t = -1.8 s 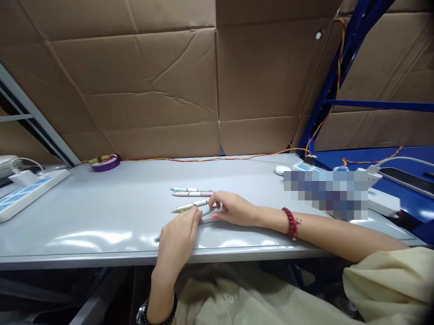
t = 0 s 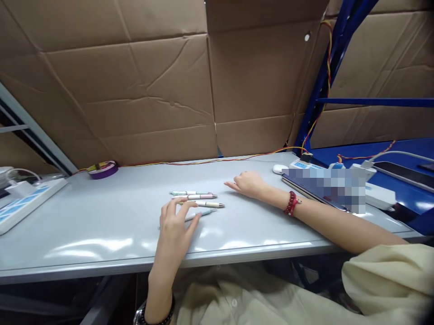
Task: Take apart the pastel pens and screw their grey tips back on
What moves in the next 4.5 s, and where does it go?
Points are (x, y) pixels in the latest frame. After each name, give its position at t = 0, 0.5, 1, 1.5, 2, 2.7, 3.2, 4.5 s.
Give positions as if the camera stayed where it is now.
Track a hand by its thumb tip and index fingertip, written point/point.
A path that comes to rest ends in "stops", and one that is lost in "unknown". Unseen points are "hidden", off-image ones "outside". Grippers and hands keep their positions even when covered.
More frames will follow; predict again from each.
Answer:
pastel cream pen: (201, 204) (201, 198) (193, 217) (186, 229) (182, 229) (180, 231) (185, 224) (184, 216)
grey pen tip: (222, 206) (221, 191) (219, 202) (215, 217) (213, 217) hidden hidden (233, 190)
left hand: (197, 213)/(198, 207) (200, 218)/(200, 222) (210, 215)/(209, 218) (205, 217)/(204, 230) (205, 218)/(203, 230) (207, 221)/(201, 233) (204, 220)/(204, 225) (205, 221)/(207, 224)
right hand: (226, 183)/(241, 187) (223, 192)/(223, 194) (216, 211)/(227, 221) (213, 220)/(219, 219) (212, 223)/(212, 219) (215, 207)/(224, 211) (224, 187)/(240, 191) (225, 180)/(237, 185)

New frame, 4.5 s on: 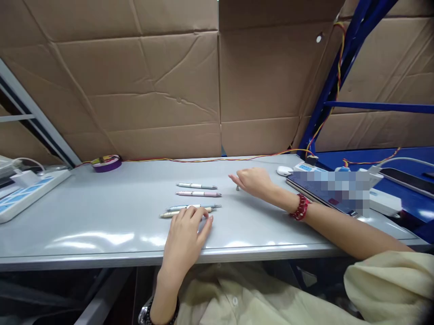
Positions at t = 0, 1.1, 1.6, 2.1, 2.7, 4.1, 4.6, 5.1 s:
pastel cream pen: (188, 212) (185, 203) stops
pastel pink pen: (199, 194) (194, 215) (192, 217) (197, 216) (196, 218) (188, 216) (188, 216) (184, 205)
grey pen tip: (220, 195) hidden hidden (221, 202) (220, 203) hidden (238, 198) (238, 198)
grey pen tip: (216, 187) (216, 187) (216, 187) (216, 187) (216, 187) (216, 187) (216, 187) (213, 174)
left hand: (209, 218)/(210, 221) (201, 214)/(202, 213) (199, 210)/(199, 216) (201, 213)/(205, 216) (204, 214)/(205, 220) (209, 212)/(210, 212) (203, 211)/(203, 217) (206, 215)/(209, 212)
right hand: (229, 179)/(240, 184) (218, 216)/(227, 217) (216, 213)/(226, 216) (220, 203)/(217, 203) (217, 203)/(222, 212) (232, 190)/(245, 197) (228, 188)/(239, 189) (216, 172)/(216, 176)

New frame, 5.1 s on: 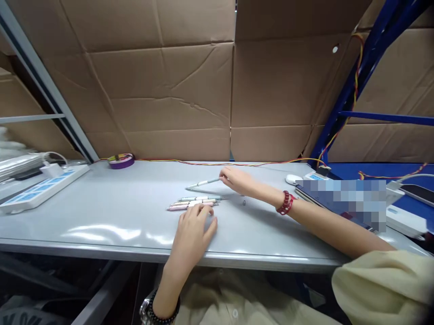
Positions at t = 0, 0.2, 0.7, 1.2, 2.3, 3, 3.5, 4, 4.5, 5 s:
pastel green pen: (203, 182) (214, 180) (200, 225) (196, 230) (193, 229) (188, 230) (192, 227) (192, 228) (187, 232) (189, 230)
grey pen tip: (221, 178) (239, 171) (232, 196) (225, 218) (223, 217) (238, 193) (228, 215) (228, 217) (233, 207) hidden
left hand: (213, 218)/(215, 215) (215, 215)/(212, 201) (214, 216)/(217, 221) (217, 218)/(216, 222) (211, 217)/(210, 226) (212, 220)/(206, 232) (216, 220)/(212, 227) (217, 221)/(212, 229) (211, 224)/(205, 236) (214, 222)/(209, 232)
right hand: (224, 176)/(224, 180) (239, 172)/(238, 179) (226, 213)/(232, 220) (222, 223)/(225, 219) (222, 218)/(225, 221) (236, 192)/(243, 203) (228, 220)/(230, 219) (228, 223)/(230, 221) (233, 209)/(237, 213) (242, 202)/(259, 209)

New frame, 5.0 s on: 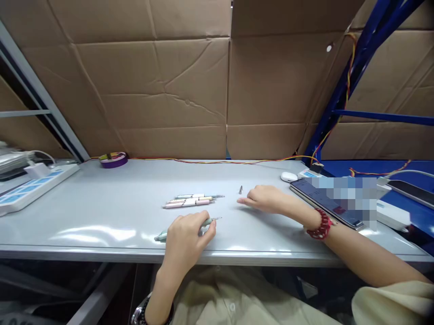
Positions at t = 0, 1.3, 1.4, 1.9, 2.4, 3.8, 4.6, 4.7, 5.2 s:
pastel green pen: (185, 229) (195, 221) (191, 215) (186, 211) (188, 208) (196, 212) (201, 217) stops
grey pen tip: hidden hidden hidden (246, 203) hidden (230, 205) (227, 212) stops
left hand: (211, 220)/(205, 231) (209, 221)/(218, 222) (205, 215)/(216, 212) (206, 222)/(212, 220) (195, 210)/(199, 205) (193, 214)/(194, 217) (198, 219)/(200, 221) stops
right hand: (239, 200)/(255, 206) (225, 213)/(225, 216) (231, 201)/(230, 208) (225, 237)/(227, 238) (241, 202)/(245, 197) (231, 209)/(228, 206) (229, 214)/(226, 213) stops

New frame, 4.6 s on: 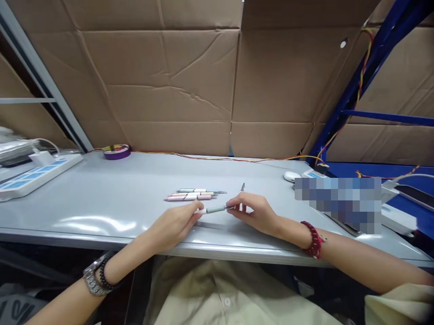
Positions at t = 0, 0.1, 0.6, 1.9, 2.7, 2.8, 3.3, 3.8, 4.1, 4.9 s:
pastel pink pen: (189, 198) (189, 198) (189, 198) (189, 198) (189, 198) (189, 198) (191, 198) (191, 210) stops
pastel green pen: (203, 211) (203, 212) (204, 211) (202, 214) (204, 208) (218, 191) (217, 180) stops
grey pen tip: (242, 198) (242, 198) (242, 198) (242, 198) (242, 198) (242, 198) (242, 198) (242, 196) (238, 199) (222, 209)
grey pen tip: (229, 207) (229, 207) (229, 209) hidden hidden hidden (235, 180) (235, 189) stops
left hand: (199, 213)/(201, 215) (200, 212)/(202, 216) (200, 213)/(202, 216) (200, 214)/(202, 218) (194, 210)/(201, 206) (191, 206)/(199, 194) (196, 210)/(202, 197) (202, 212)/(207, 209) stops
right hand: (231, 209)/(228, 209) (231, 209)/(228, 209) (229, 211)/(227, 210) (225, 216)/(231, 216) (229, 199)/(236, 214) (245, 178)/(246, 195) (234, 181)/(232, 180) (238, 190)/(243, 192) (231, 204)/(230, 207) (222, 210)/(220, 210)

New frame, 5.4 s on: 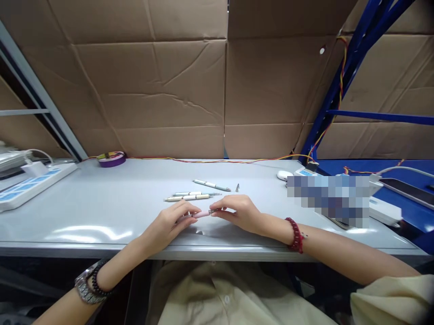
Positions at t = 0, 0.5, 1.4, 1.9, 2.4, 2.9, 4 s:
pastel pink pen: (189, 218) (188, 218) (190, 220) (190, 220) (191, 220) (205, 207) (204, 221)
grey pen tip: (212, 212) (212, 213) (214, 214) (215, 217) (215, 217) (226, 197) (224, 198)
left hand: (194, 216)/(199, 216) (194, 217)/(199, 217) (196, 220)/(199, 221) (197, 221)/(200, 222) (197, 221)/(200, 223) (196, 218)/(201, 208) (199, 249)/(196, 247)
right hand: (213, 214)/(209, 213) (216, 216)/(210, 216) (212, 223)/(212, 214) (212, 220)/(220, 220) (212, 223)/(220, 219) (223, 192)/(231, 212) (219, 198)/(219, 209)

